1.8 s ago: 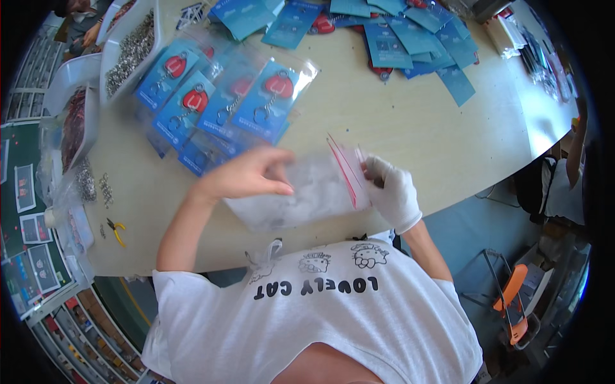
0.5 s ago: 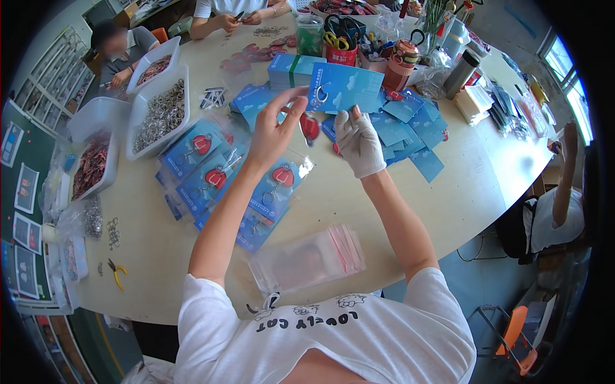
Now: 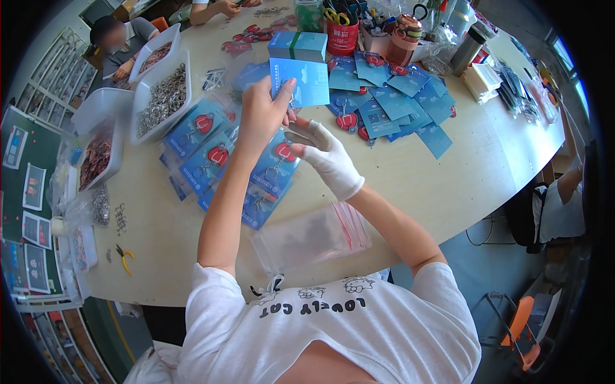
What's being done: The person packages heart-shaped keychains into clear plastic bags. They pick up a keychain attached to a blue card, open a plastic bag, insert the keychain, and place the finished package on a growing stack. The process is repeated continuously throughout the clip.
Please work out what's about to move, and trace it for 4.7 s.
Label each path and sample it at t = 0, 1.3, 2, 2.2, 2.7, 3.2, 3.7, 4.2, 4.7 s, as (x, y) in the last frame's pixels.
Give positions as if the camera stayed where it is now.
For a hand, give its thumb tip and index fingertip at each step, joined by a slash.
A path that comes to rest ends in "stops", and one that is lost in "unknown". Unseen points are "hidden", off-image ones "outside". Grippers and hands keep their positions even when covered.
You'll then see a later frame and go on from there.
blue card with red heart keychain: (299, 84) (296, 173) (281, 195) (267, 181) (259, 172) (254, 175) (248, 170) (261, 170) (277, 171)
left hand: (295, 81)/(292, 93) (270, 168)/(272, 165) (262, 174)/(269, 166) (251, 168)/(266, 161) (260, 167)/(261, 157) (243, 170)/(244, 163) (223, 165)/(225, 158) (225, 176)/(225, 161) (245, 178)/(243, 165)
right hand: (295, 148)/(298, 119) (364, 188)/(352, 176) (287, 160)/(284, 158) (288, 159)/(287, 152) (290, 184)/(271, 166) (288, 197)/(270, 177) (292, 196)/(297, 190) (296, 181)/(301, 174) (315, 188)/(313, 194)

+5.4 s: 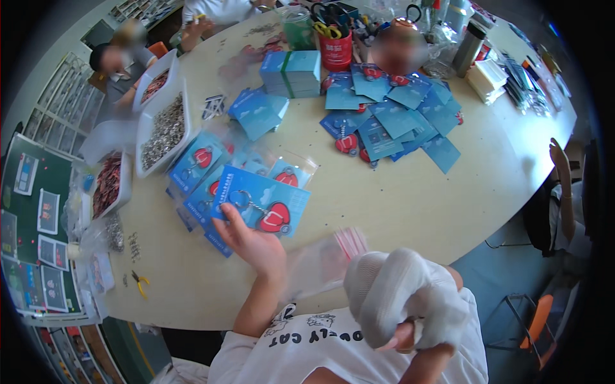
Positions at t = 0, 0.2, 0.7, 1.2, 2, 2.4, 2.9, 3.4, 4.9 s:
blue card with red heart keychain: (261, 203) (263, 202) (259, 202) (257, 204) (264, 206) (262, 205) (253, 201) (260, 199) (349, 168)
left hand: (223, 206)/(219, 195) (224, 205)/(220, 194) (218, 207)/(220, 194) (220, 208)/(215, 194) (223, 207)/(223, 193) (224, 206)/(222, 193) (224, 212)/(223, 200) (223, 206)/(227, 195) (326, 252)/(310, 234)
right hand: (401, 368)/(379, 337) (389, 361)/(371, 332) (373, 360)/(362, 320) (391, 166)/(348, 118) (381, 347)/(372, 341) (394, 338)/(365, 332) (282, 227)/(291, 193) (303, 221)/(297, 219) (379, 178)/(376, 176)

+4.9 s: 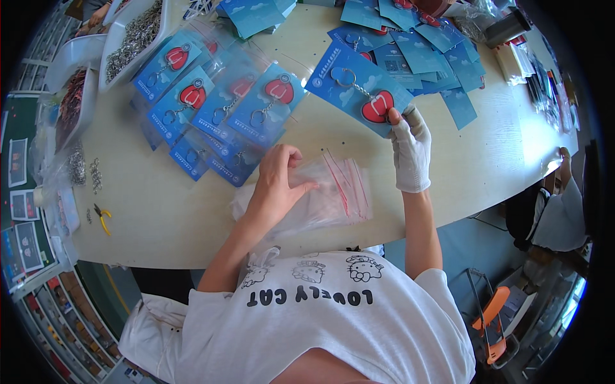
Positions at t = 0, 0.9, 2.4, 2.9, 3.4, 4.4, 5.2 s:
blue card with red heart keychain: (359, 89) (370, 105) (301, 166) (275, 189) (208, 96) (204, 110) (204, 110)
blue card with red heart keychain: (357, 39) (357, 39) (357, 39) (357, 39) (351, 40) (347, 36) (348, 98)
clear plastic bag: (293, 192) (290, 174) (305, 164) (281, 188) (213, 91) (208, 106) (208, 106)
left hand: (314, 184)/(299, 159) (296, 164)/(288, 159) (308, 159)/(303, 151) (302, 168)/(297, 155) (280, 61)/(275, 39) (338, 41)/(340, 19) (301, 127)/(292, 92)
right hand: (394, 109)/(389, 106) (414, 111)/(410, 99) (348, 149)/(347, 138) (331, 179)/(327, 166) (371, 51)/(362, 39) (358, 57)/(359, 32) (392, 109)/(387, 100)

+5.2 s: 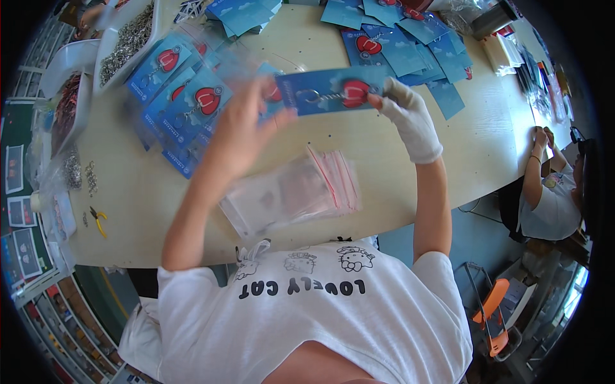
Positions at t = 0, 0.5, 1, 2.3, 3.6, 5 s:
blue card with red heart keychain: (332, 90) (349, 114) (349, 111) (263, 203) (170, 87) (169, 102)
clear plastic bag: hidden (281, 192) (270, 187) (270, 201) (173, 82) (173, 98)
left hand: (287, 121)/(277, 87) (283, 175)/(275, 167) (271, 166)/(268, 152) (303, 162)/(297, 148) (196, 60)/(182, 39) (323, 15)/(323, 30)
right hand: (376, 99)/(371, 91) (384, 123)/(379, 118) (384, 118)/(380, 115) (315, 180)/(308, 173) (392, 58)/(414, 40) (358, 64)/(346, 55)

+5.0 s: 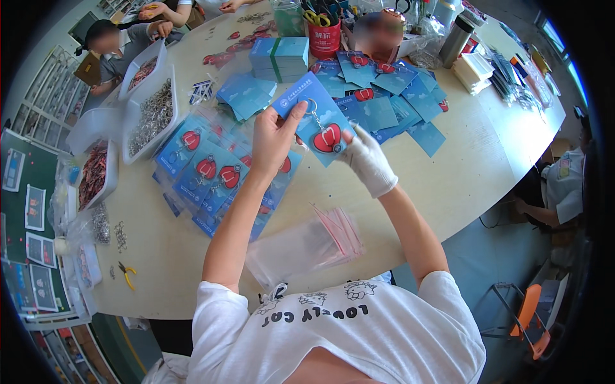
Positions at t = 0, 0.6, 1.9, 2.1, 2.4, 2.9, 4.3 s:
blue card with red heart keychain: (313, 118) (343, 131) (335, 184) (344, 179) (316, 204) (294, 233) hidden
blue card with red heart keychain: (350, 123) (350, 123) (350, 123) (350, 123) (350, 123) (350, 123) (277, 175)
clear plastic bag: hidden (298, 245) (283, 243) (283, 241) (287, 241) (295, 232) hidden
left hand: (305, 102)/(308, 112) (299, 232)/(286, 222) (294, 221)/(293, 217) (293, 221)/(292, 218) (302, 220)/(299, 216) (304, 223)/(302, 214) (274, 159)/(274, 163)
right hand: (340, 133)/(332, 126) (365, 150)/(362, 145) (364, 168)/(356, 161) (371, 165)/(361, 157) (344, 192)/(336, 181) (331, 212)/(327, 206) (329, 157)/(315, 156)

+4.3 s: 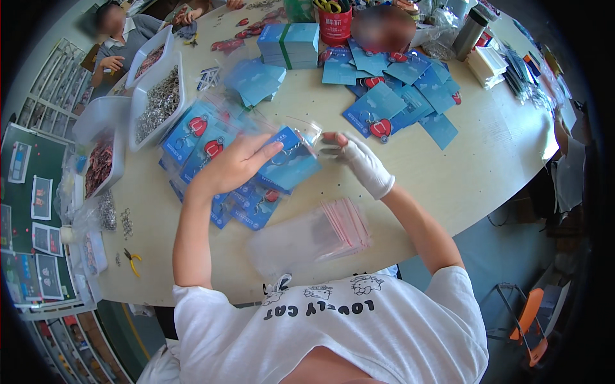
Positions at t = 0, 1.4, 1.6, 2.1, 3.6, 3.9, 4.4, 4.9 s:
blue card with red heart keychain: (285, 161) (278, 143) (296, 156) (347, 153) (328, 185) (350, 157) (352, 162) (352, 162)
left hand: (282, 145)/(282, 149) (249, 132)/(263, 131) (265, 151)/(279, 147) (305, 230)/(295, 217) (291, 210)/(286, 210) (302, 226)/(294, 225) (305, 205)/(303, 195) (245, 191)/(268, 196)
right hand: (339, 145)/(325, 143) (321, 162)/(317, 156) (328, 153)/(329, 145) (371, 154)/(366, 146) (354, 176)/(349, 169) (369, 156)/(369, 153) (358, 171)/(336, 136) (323, 199)/(272, 175)

